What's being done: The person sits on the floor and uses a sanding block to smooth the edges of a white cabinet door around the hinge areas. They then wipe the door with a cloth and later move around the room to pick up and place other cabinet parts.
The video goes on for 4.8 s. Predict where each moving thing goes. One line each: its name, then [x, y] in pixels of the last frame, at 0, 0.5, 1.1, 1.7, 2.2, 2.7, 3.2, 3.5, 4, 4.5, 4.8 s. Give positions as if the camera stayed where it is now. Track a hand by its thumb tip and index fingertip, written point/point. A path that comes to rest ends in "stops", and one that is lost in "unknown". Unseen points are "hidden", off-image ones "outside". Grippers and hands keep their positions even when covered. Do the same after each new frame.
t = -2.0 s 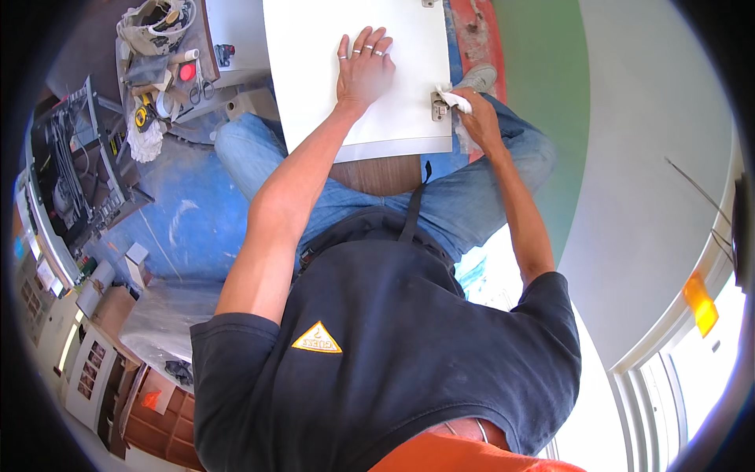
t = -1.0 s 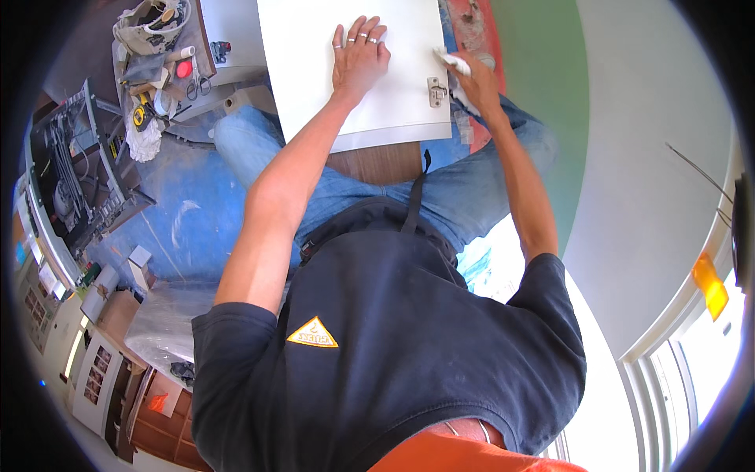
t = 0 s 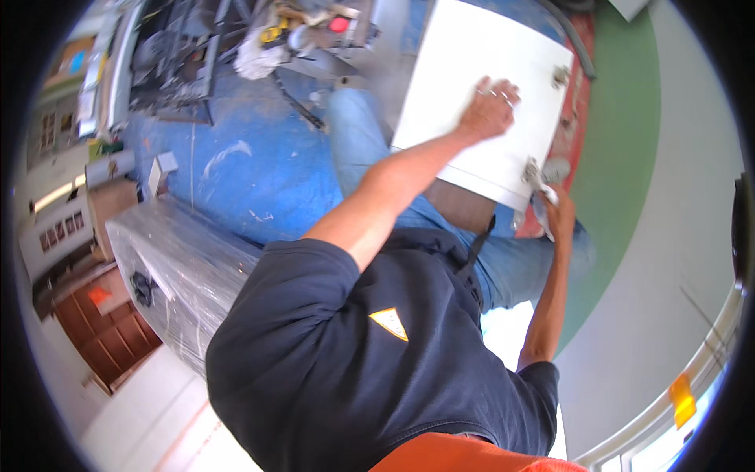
white wiping cloth: [541, 191] [497, 117] [269, 35] [261, 35] stops
dark sandpaper pad: outside outside outside outside [447, 47] [573, 161] [567, 172] [574, 147] [554, 106] [553, 122] [552, 112]
left hand: [508, 112]/[514, 100] [469, 91]/[493, 90] [251, 43]/[257, 40] [318, 5]/[309, 11] [437, 76]/[423, 70] [556, 169]/[561, 130] [554, 146]/[555, 145] [528, 90]/[527, 78] [511, 90]/[512, 75] stops
right hand: [541, 193]/[544, 186] [514, 98]/[516, 89] [477, 114]/[492, 102] [485, 145]/[498, 131] [468, 113]/[499, 87] [576, 162]/[567, 144] [552, 191]/[579, 158] [563, 146]/[580, 132] [535, 124]/[550, 104] [537, 119]/[552, 109] [532, 108]/[556, 105]

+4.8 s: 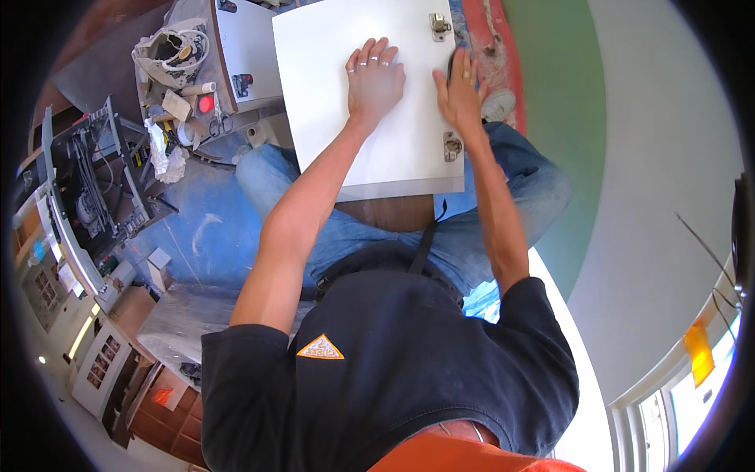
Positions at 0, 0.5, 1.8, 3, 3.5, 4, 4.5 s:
dark sandpaper pad: [453, 67] [451, 51] [440, 5] outside [452, 57] stops
right hand: [432, 70]/[460, 50] [435, 62]/[459, 37] [446, 17]/[439, 0] [442, 5]/outside [449, 65]/[452, 40] [437, 74]/[459, 47] [432, 59]/[458, 38]

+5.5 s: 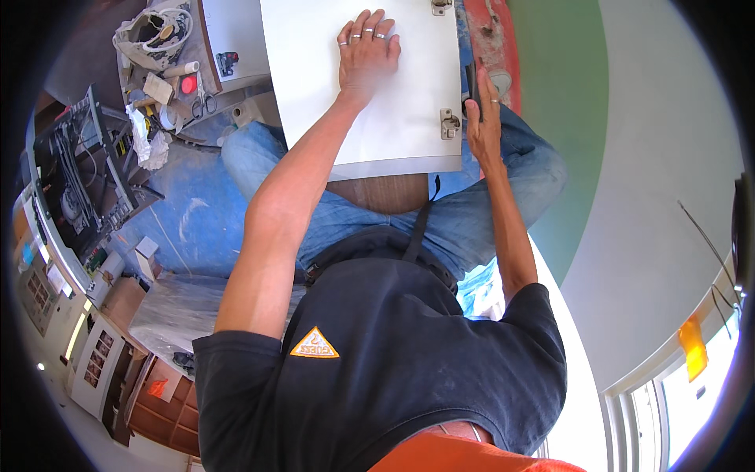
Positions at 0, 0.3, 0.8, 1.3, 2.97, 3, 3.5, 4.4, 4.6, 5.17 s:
dark sandpaper pad: [474, 87] [472, 99] [474, 94] [469, 102] [456, 133] [455, 125] [451, 112] [458, 148] [456, 148] [476, 107]
right hand: [468, 99]/[481, 73] [462, 100]/[472, 74] [478, 82]/[487, 76] [473, 83]/[478, 64] [461, 109]/[461, 96] [460, 107]/[459, 94] [459, 105]/[451, 92] [461, 126]/[460, 112] [459, 126]/[460, 115] [483, 90]/[481, 79]

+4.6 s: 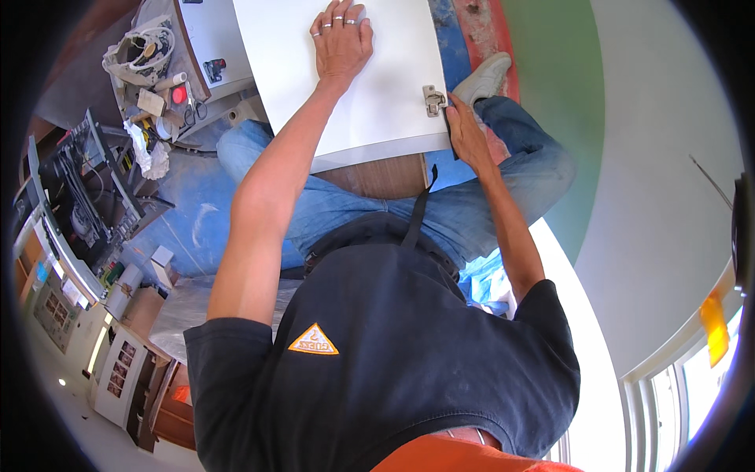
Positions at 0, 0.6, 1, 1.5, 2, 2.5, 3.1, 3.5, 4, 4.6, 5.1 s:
dark sandpaper pad: [451, 127] [466, 83] [472, 98] [467, 109] [471, 130] [467, 107] [319, 56] [291, 73] stops
scraper blade with taped handle: [151, 103] [151, 103] [151, 103] [151, 103] [151, 103] [151, 103] [151, 103] [151, 103] [151, 103] [145, 97] [260, 50]
left hand: [365, 22]/[358, 6] [366, 23]/[360, 6] [367, 22]/[360, 7] [367, 22]/[360, 7] [367, 21]/[361, 6] [370, 21]/[362, 9] [310, 40]/[306, 28] [159, 102]/[157, 107] [168, 89]/[166, 92] [153, 101]/[152, 100] [265, 71]/[261, 61]
right hand: [448, 103]/[449, 93] [468, 64]/[466, 54] [446, 82]/[451, 83] [451, 85]/[452, 84] [451, 114]/[454, 109] [451, 83]/[454, 82] [387, 15]/outside [484, 69]/[488, 53] [456, 56]/[454, 53] [454, 64]/[445, 56] [440, 61]/[438, 55]

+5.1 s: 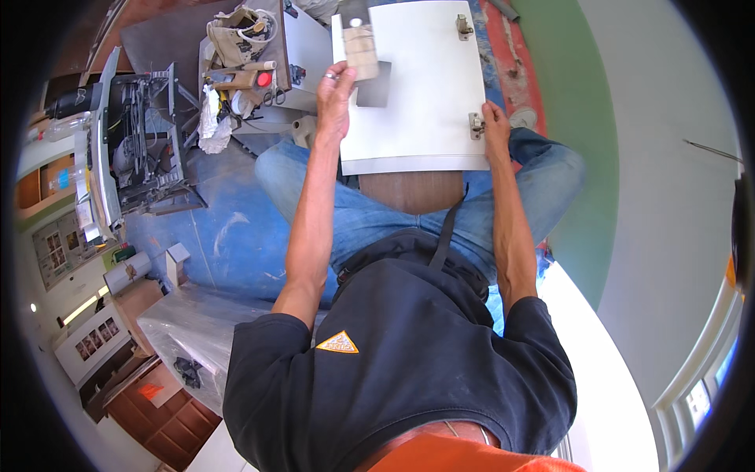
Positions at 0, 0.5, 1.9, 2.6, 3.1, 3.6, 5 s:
scraper blade with taped handle: [359, 45] [428, 78] [490, 161] stops
white cabinet door with hinges: [413, 85] [406, 85] [401, 94] stops
left hand: [352, 69]/[349, 63] [417, 106]/[413, 97] [447, 132]/[471, 134] [448, 133]/[472, 133] [447, 136]/[470, 136] [448, 131]/[470, 133] [445, 130]/[467, 132]
right hand: [484, 103]/[482, 101] [487, 99]/[495, 91] [480, 140]/[473, 142] [477, 132]/[470, 136] [477, 132]/[470, 138] [475, 129]/[470, 136] [475, 127]/[468, 132]

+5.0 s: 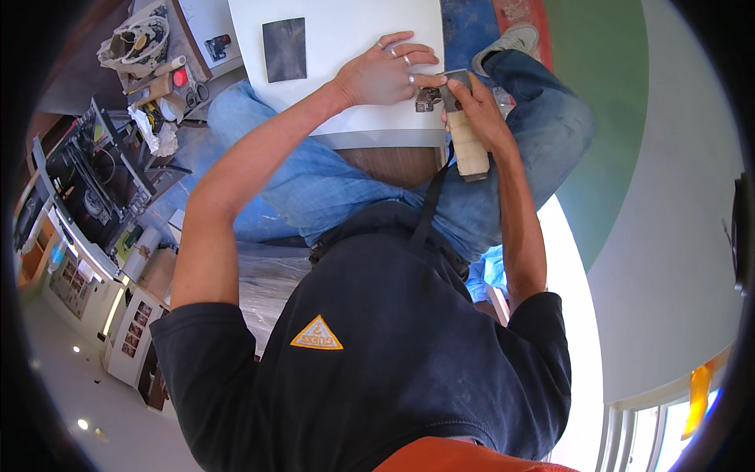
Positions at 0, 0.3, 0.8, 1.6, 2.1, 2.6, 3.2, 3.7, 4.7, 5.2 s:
scraper blade with taped handle: [465, 127] [462, 122] [463, 125] [464, 120] [461, 117] [463, 117] [487, 99] [490, 100] [468, 94] [464, 77]
left hand: [411, 83]/[440, 84] [409, 81]/[441, 77] [411, 80]/[441, 79] [407, 77]/[439, 75] [405, 72]/[438, 69] [403, 70]/[438, 64] [431, 66]/[449, 55] [450, 39]/[451, 28] [405, 43]/[435, 42] [404, 35]/[433, 26]
right hand: [450, 82]/[442, 82] [448, 77]/[441, 76] [450, 77]/[443, 80] [450, 72]/[443, 74] [445, 66]/[442, 67] [441, 65]/[439, 63] [487, 49]/[477, 54] [490, 51]/[481, 57] [453, 45]/[443, 48] [452, 30]/[440, 31]

